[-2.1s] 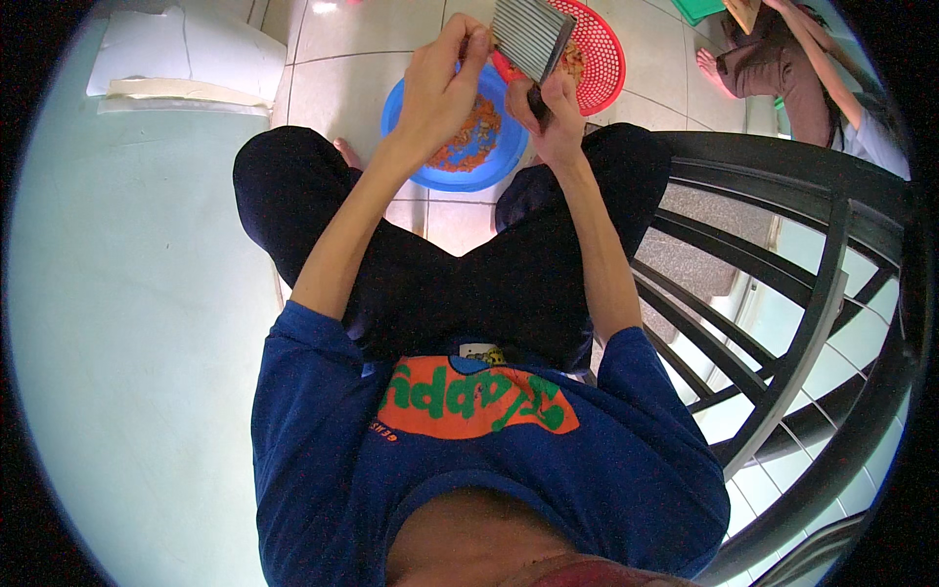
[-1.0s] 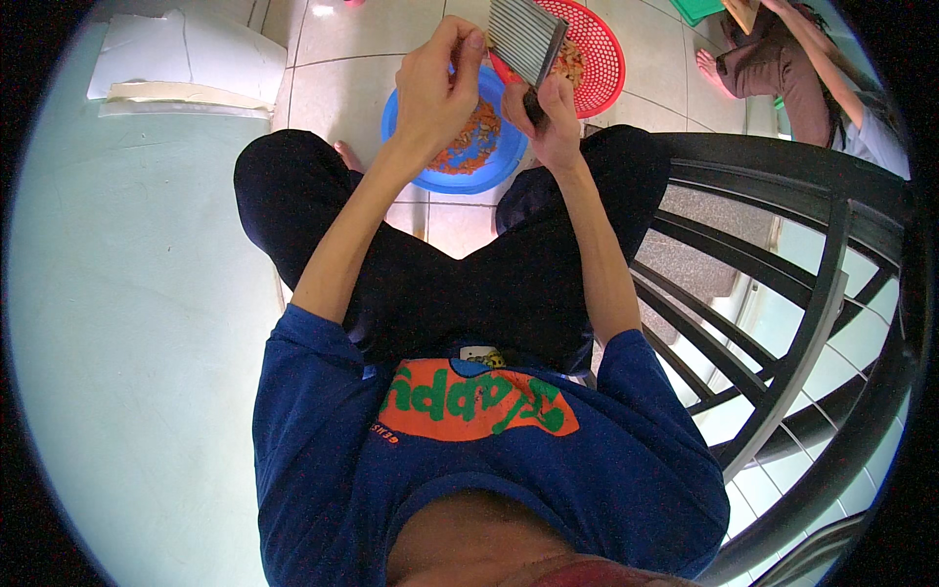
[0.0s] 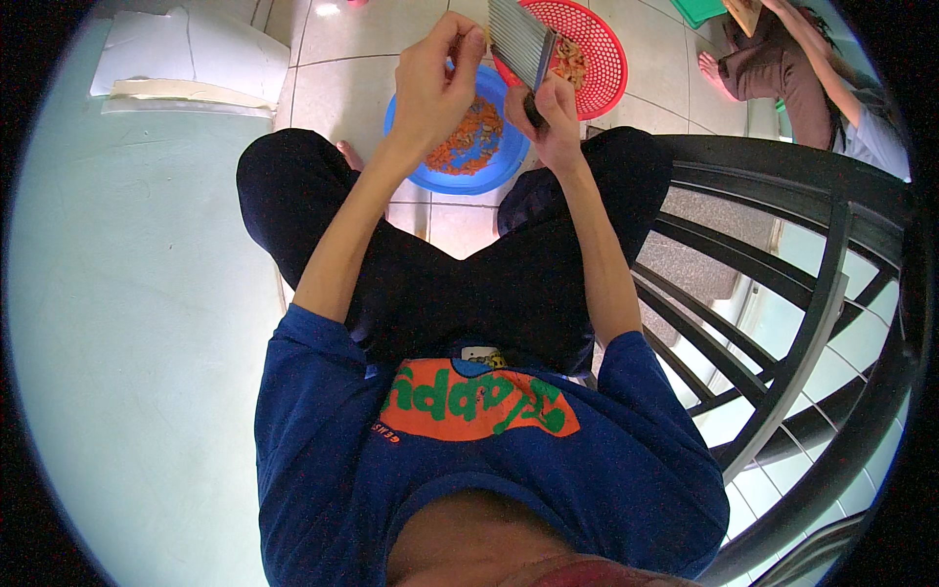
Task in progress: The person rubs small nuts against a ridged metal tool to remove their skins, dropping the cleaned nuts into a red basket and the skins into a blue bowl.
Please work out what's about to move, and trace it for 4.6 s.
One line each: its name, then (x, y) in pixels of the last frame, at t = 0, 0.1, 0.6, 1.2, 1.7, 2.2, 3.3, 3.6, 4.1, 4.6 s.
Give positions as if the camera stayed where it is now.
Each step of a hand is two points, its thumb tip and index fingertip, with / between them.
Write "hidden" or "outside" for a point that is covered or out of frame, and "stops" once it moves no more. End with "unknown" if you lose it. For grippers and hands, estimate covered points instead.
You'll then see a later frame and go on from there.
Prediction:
left hand: (481, 35)/(477, 41) (482, 36)/(478, 43) (472, 30)/(472, 40) (480, 35)/(476, 48) (482, 37)/(478, 47) (483, 37)/(478, 43) (482, 43)/(479, 39) (486, 44)/(482, 40) (495, 55)/(490, 48) (482, 45)/(477, 35)
right hand: (545, 83)/(500, 55) (543, 82)/(499, 56) (534, 84)/(499, 46) (537, 86)/(503, 45) (540, 84)/(505, 45) (544, 82)/(502, 45) (546, 77)/(506, 44) (550, 77)/(504, 51) (561, 73)/(522, 88) (549, 74)/(501, 52)

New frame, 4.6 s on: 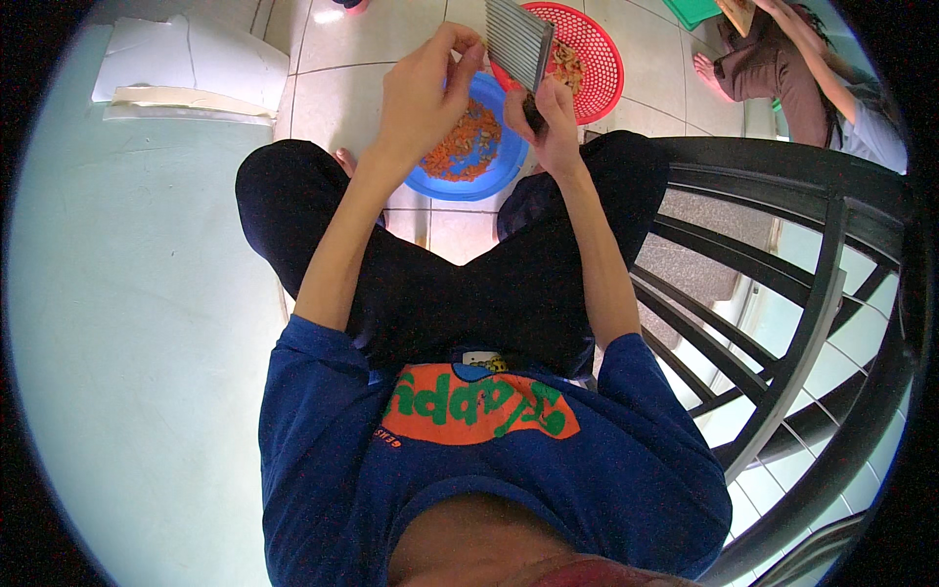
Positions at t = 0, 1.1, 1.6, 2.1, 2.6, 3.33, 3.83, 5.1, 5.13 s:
ridged metal cutter with black handle: (522, 51) (526, 51) (529, 50) (516, 52) (516, 53) (541, 51) (539, 51) (549, 45) (549, 44)
left hand: (478, 52)/(474, 42) (480, 51)/(479, 40) (485, 55)/(481, 43) (479, 59)/(479, 47) (482, 61)/(481, 51) (481, 54)/(480, 44) (477, 57)/(484, 44) (463, 106)/(446, 99) (461, 103)/(445, 97)
right hand: (545, 80)/(498, 58) (547, 78)/(507, 81) (550, 73)/(522, 96) (535, 80)/(501, 53) (532, 81)/(505, 52) (561, 76)/(533, 106) (561, 75)/(534, 111) (569, 49)/(541, 89) (570, 49)/(542, 89)

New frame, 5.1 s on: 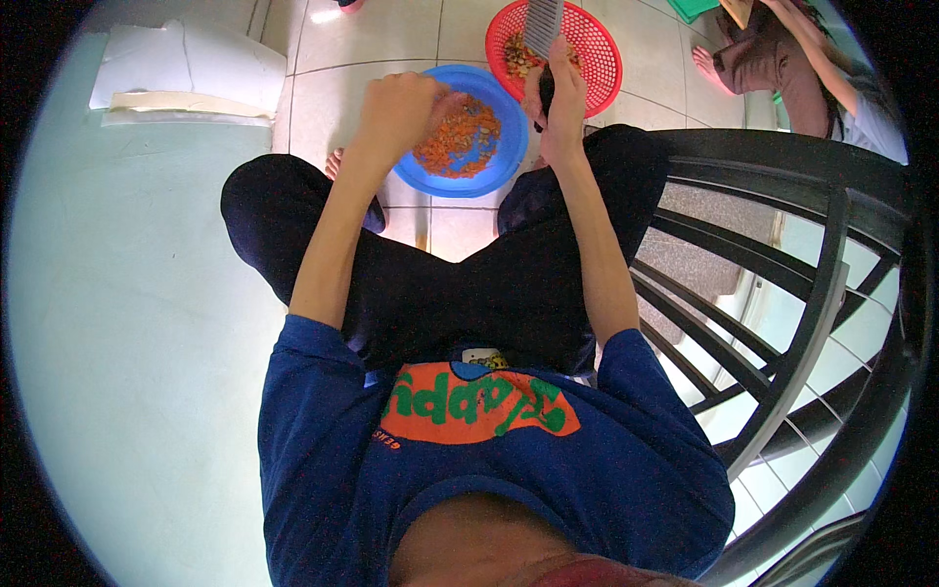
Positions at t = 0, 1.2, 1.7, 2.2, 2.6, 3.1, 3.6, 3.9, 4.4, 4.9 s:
ridged metal cutter with black handle: (543, 38) (510, 70) (507, 71) (504, 75) (493, 77) (481, 80) (472, 76) (447, 95) (432, 96) (427, 96)
left hand: (457, 100)/(441, 95) (439, 82)/(474, 38) (461, 94)/(477, 41) (484, 83)/(480, 39) (488, 92)/(485, 41) (492, 96)/(494, 39) (483, 84)/(473, 32) (460, 71)/(439, 28) (437, 64)/(413, 26) (435, 55)/(411, 19)
right hand: (564, 43)/(537, 84) (492, 73)/(503, 65) (495, 72)/(496, 70) (470, 102)/(489, 69) (473, 102)/(484, 71) (469, 109)/(468, 78) (490, 86)/(479, 70) (501, 74)/(493, 91) (465, 115)/(469, 112) (452, 128)/(488, 126)

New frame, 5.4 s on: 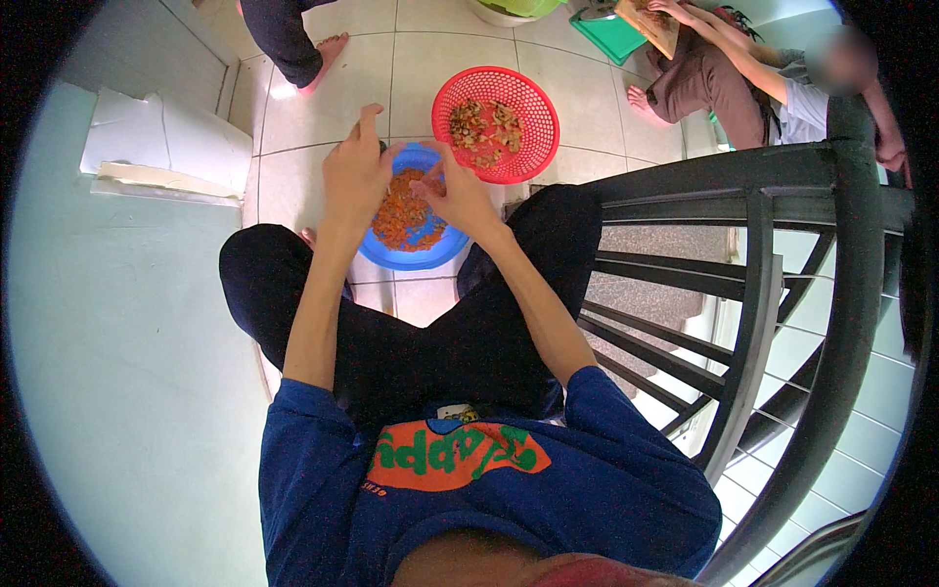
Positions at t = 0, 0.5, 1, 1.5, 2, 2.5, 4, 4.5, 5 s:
ridged metal cutter with black handle: (381, 150) (430, 163) (443, 155) (448, 148) (448, 151) (467, 67) (476, 136) (486, 140) (505, 95)
left hand: (402, 144)/(379, 108) (445, 177)/(442, 120) (399, 164)/(407, 127) (391, 160)/(402, 134) (384, 157)/(387, 130) (388, 156)/(392, 132) (395, 152)/(383, 141) (390, 150)/(376, 139) (386, 131)/(372, 116)
right hand: (415, 189)/(427, 150) (427, 182)/(422, 153) (407, 191)/(431, 148) (404, 192)/(436, 145) (419, 169)/(438, 145) (493, 57)/(487, 67) (476, 143)/(485, 140) (489, 141)/(500, 132) (524, 119)/(513, 122)

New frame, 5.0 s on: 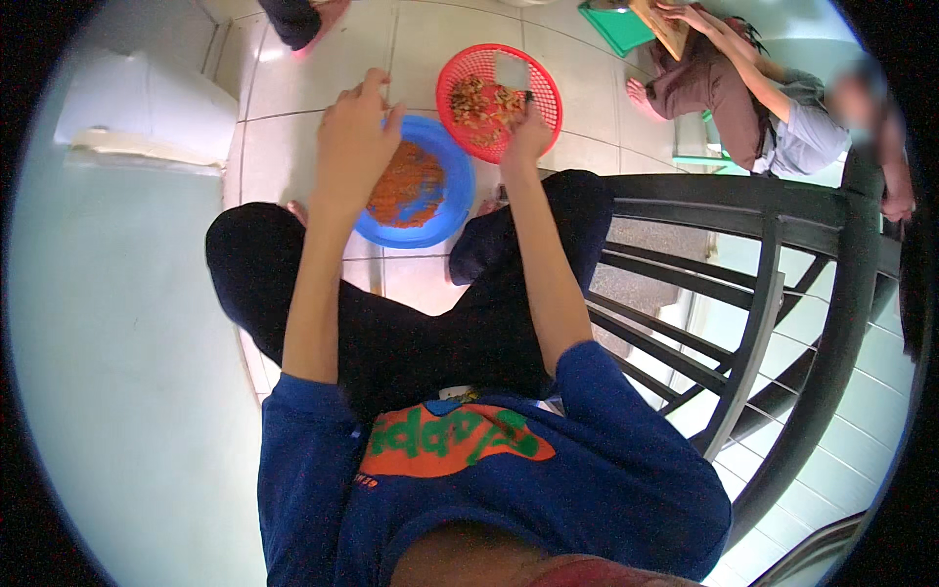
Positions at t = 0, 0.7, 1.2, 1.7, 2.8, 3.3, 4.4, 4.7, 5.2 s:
ridged metal cutter with black handle: (514, 76) (498, 132) (495, 139) (521, 131) (486, 130) (491, 131) (503, 130) (492, 134) (489, 137)
small yellowish nut: hidden (450, 76) (446, 86) (433, 84) (460, 119) (462, 127) (465, 130) (457, 130) (456, 123)
left hand: (398, 104)/(383, 87) (444, 88)/(435, 60) (439, 100)/(437, 84) (432, 98)/(425, 85) (455, 130)/(442, 121) (451, 135)/(448, 129) (443, 146)/(456, 134) (439, 142)/(449, 133) (433, 134)/(443, 127)
right hand: (531, 102)/(519, 104) (549, 190)/(534, 196) (549, 196)/(530, 196) (534, 195)/(518, 192) (505, 174)/(481, 186) (509, 172)/(483, 188) (521, 172)/(497, 196) (514, 173)/(493, 201) (507, 175)/(493, 201)

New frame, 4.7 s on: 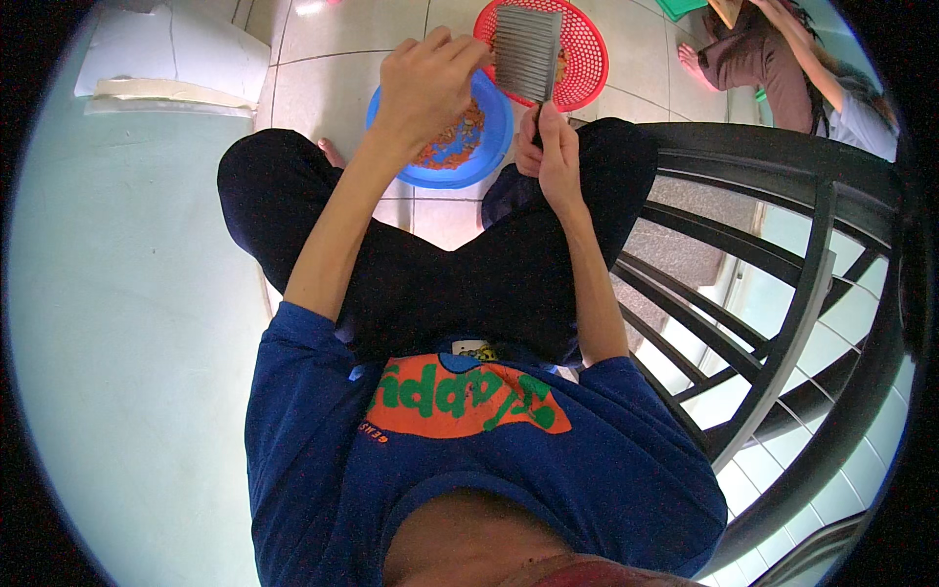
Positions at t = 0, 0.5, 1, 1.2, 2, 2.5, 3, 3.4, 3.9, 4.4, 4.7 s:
ridged metal cutter with black handle: (528, 65) (526, 67) (530, 67) (566, 57) (527, 14) (535, 13) (517, 9) (503, 14) (485, 18) (483, 22) (488, 25)
small yellowish nut: (490, 57) (488, 50) (491, 48) (507, 52) (486, 52) (489, 54) (468, 45) (461, 35) stops
left hand: (470, 69)/(481, 60) (464, 61)/(475, 53) (472, 56)/(472, 49) (496, 60)/(488, 53) (480, 61)/(479, 64) (485, 64)/(484, 57) (463, 44)/(459, 47) (453, 36)/(444, 39) (453, 36)/(446, 31) stops
right hand: (551, 107)/(528, 135) (543, 108)/(528, 135) (546, 109)/(528, 133) (562, 97)/(547, 111) (493, 52)/(509, 48) (501, 52)/(517, 44) (513, 34)/(504, 43) (531, 38)/(504, 61) (516, 44)/(499, 71) (508, 51)/(499, 78) (506, 60)/(505, 72)

